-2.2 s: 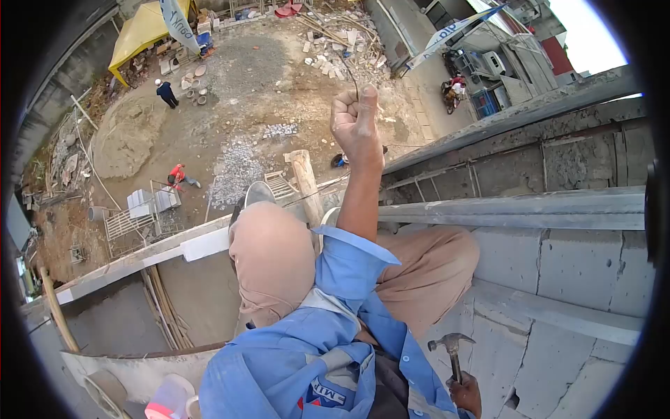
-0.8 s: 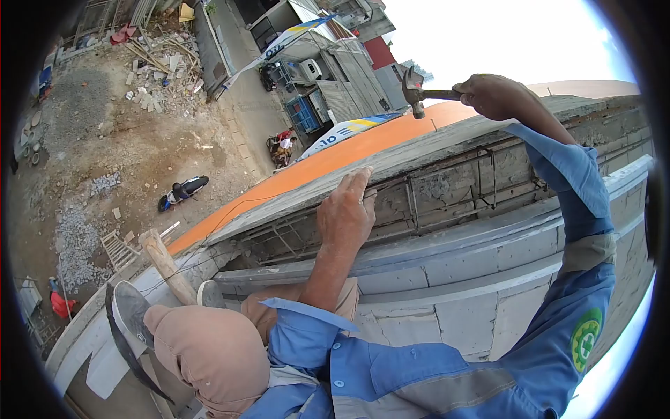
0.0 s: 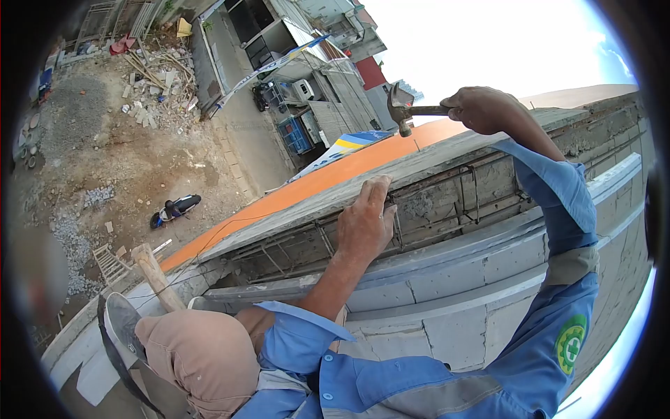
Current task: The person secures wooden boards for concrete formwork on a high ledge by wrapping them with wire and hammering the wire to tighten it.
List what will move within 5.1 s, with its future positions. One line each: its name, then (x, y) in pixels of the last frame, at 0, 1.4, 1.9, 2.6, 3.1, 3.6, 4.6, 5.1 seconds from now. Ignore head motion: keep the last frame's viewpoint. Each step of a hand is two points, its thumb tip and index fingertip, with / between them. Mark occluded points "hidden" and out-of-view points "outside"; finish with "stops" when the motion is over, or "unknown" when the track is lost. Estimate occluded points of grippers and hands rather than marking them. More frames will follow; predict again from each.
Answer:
claw hammer: (421, 110) (433, 56) (427, 90) (419, 131) (398, 103) (404, 105) (405, 21) (414, 16)
left hand: (394, 210)/(387, 180) (387, 210)/(388, 177) (381, 209)/(383, 175) (382, 215)/(379, 178) (387, 217)/(378, 176) (380, 207)/(380, 180) (388, 212)/(379, 181) (388, 216)/(379, 182)
right hand: (451, 114)/(449, 111) (467, 79)/(460, 73) unknown

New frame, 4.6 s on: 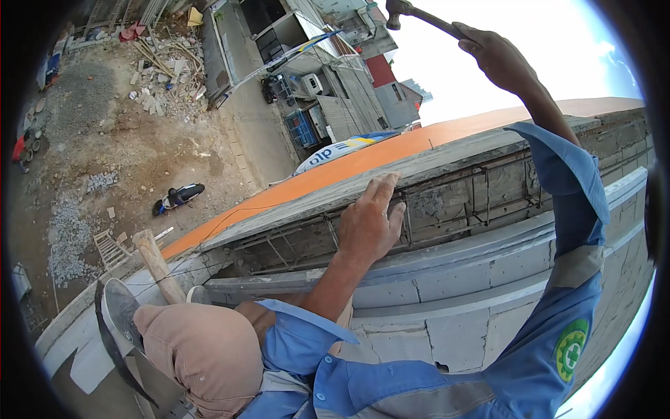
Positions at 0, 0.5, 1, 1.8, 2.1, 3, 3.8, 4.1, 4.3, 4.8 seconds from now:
claw hammer: (427, 18) (436, 14) (444, 64) (471, 12) (434, 99) (449, 7) (438, 82) (528, 91) (447, 180) (318, 325)
thin tie wire: (215, 228) (215, 228) (215, 228) (215, 228) (215, 228) (215, 228) (215, 228) (215, 228) (214, 218) (212, 194)
left hand: (402, 208)/(394, 176) (402, 212)/(394, 177) (402, 210)/(391, 174) (402, 212)/(391, 174) (400, 213)/(387, 175) (404, 213)/(391, 176) (403, 211)/(391, 176) (403, 209)/(394, 175) (383, 212)/(376, 180) (278, 186)/(274, 172)
right hand: (463, 42)/(459, 28) (471, 36)/(468, 28) (477, 73)/(475, 71) (468, 30)/(461, 11) (459, 99)/(458, 96) (468, 50)/(466, 33) (470, 96)/(468, 85) (528, 122)/(525, 90) (458, 269)/(456, 252) (331, 363)/(325, 351)

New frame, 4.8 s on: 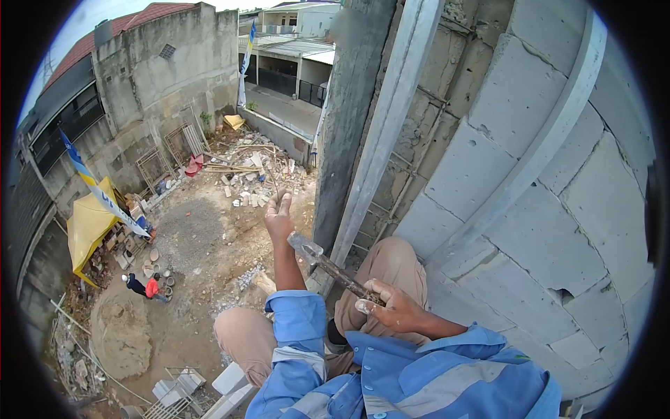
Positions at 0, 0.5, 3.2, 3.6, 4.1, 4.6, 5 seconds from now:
claw hammer: (335, 272) (392, 316) hidden hidden hidden (478, 252) (514, 286)
thin tie wire: (283, 225) (274, 242) (278, 240) (279, 231) (282, 220) (284, 207) (296, 241)
left hand: (286, 194)/(283, 187) (280, 173)/(285, 172) (345, 124)/(340, 120) unknown
right hand: (357, 307)/(363, 299) (406, 331)/(409, 325) (608, 217)/(601, 230) unknown

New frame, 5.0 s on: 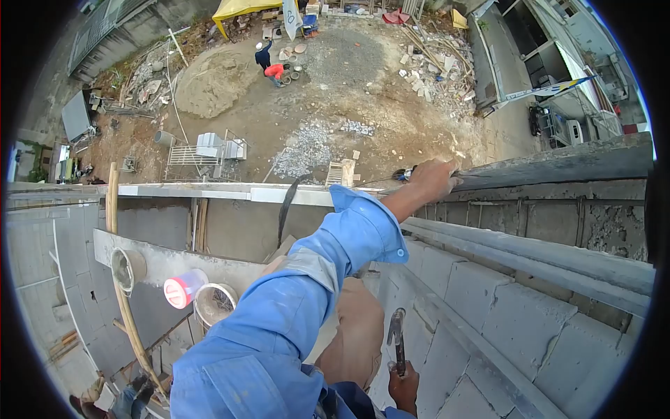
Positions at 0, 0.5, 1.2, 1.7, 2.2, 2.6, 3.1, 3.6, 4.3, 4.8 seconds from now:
claw hammer: (400, 348) (401, 402) (379, 404) (423, 408) (510, 401) hidden hidden (581, 76) (586, 38) (524, 30)
thin tie wire: (382, 180) hidden hidden hidden hidden (457, 143) (451, 146) (453, 156) (436, 159) (418, 178)
left hand: (461, 184)/(451, 171) (465, 185)/(454, 171) (507, 161)/(496, 150) (514, 167)/(497, 153) (524, 180)/(509, 167) (513, 183)/(509, 165) (513, 186)/(517, 165) (516, 185)/(515, 168) (510, 188)/(514, 171) (507, 190)/(515, 169)
right hand: (390, 367)/(395, 371) outside outside (377, 414)/(380, 413) outside unknown

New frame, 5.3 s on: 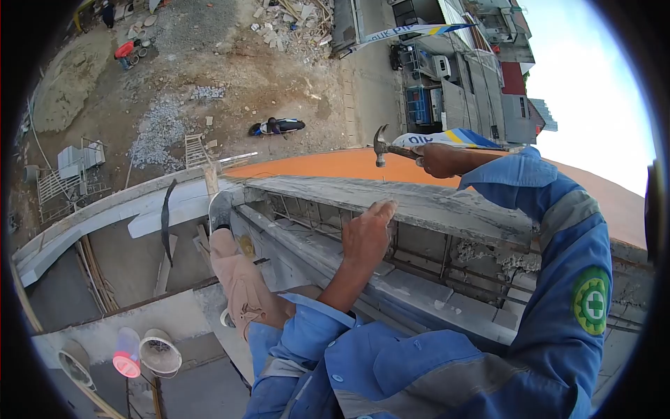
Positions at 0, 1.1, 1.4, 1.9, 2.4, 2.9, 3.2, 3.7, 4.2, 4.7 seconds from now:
claw hammer: (403, 153) (415, 70) (398, 88) (405, 82) (394, 89) (401, 113) (405, 117) (411, 92) (417, 75) (419, 49)
right hand: (420, 162)/(420, 154) (424, 95)/(428, 81) (422, 108)/(420, 97) (430, 104)/(429, 95) (414, 107)/(414, 96) (425, 127)/(425, 125) (424, 136)/(423, 127) (424, 120)/(427, 102) (428, 105)/(430, 87) (426, 79)/(429, 66)

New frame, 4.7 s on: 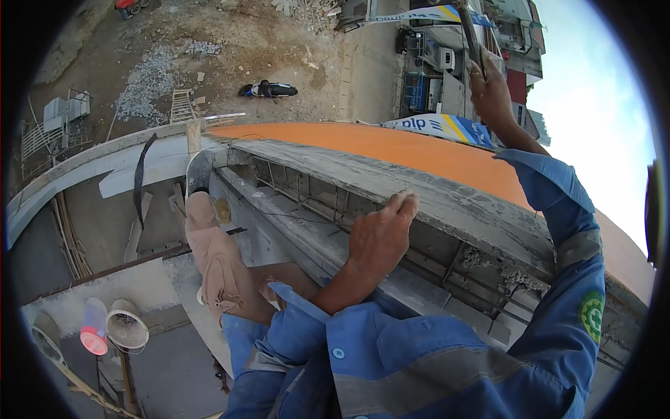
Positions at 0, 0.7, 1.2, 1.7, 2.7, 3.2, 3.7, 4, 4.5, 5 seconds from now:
claw hammer: (470, 34) (416, 145) (426, 89) (430, 88) (448, 111) (461, 89) (446, 127) (435, 123) (411, 127) (423, 90)
thin tie wire: (295, 211) (290, 216) (292, 214) (296, 133) (335, 150) (331, 152) (330, 153) (332, 153) (328, 149) (323, 152)
left hand: (398, 221)/(411, 199) (391, 223)/(404, 199) (398, 225)/(409, 193) (355, 138)/(358, 135) (377, 156)/(375, 155) (378, 157)/(376, 155) (377, 157)/(375, 155) (382, 162)/(381, 159) (383, 163)/(391, 165) (382, 161)/(398, 166)
right hand: (472, 67)/(475, 55) (436, 167)/(439, 162) (451, 124)/(458, 133) (446, 121)/(452, 135) (469, 140)/(469, 130) (476, 120)/(477, 111) (467, 152)/(464, 136) (450, 148)/(458, 154) (425, 147)/(437, 156) (437, 115)/(447, 129)

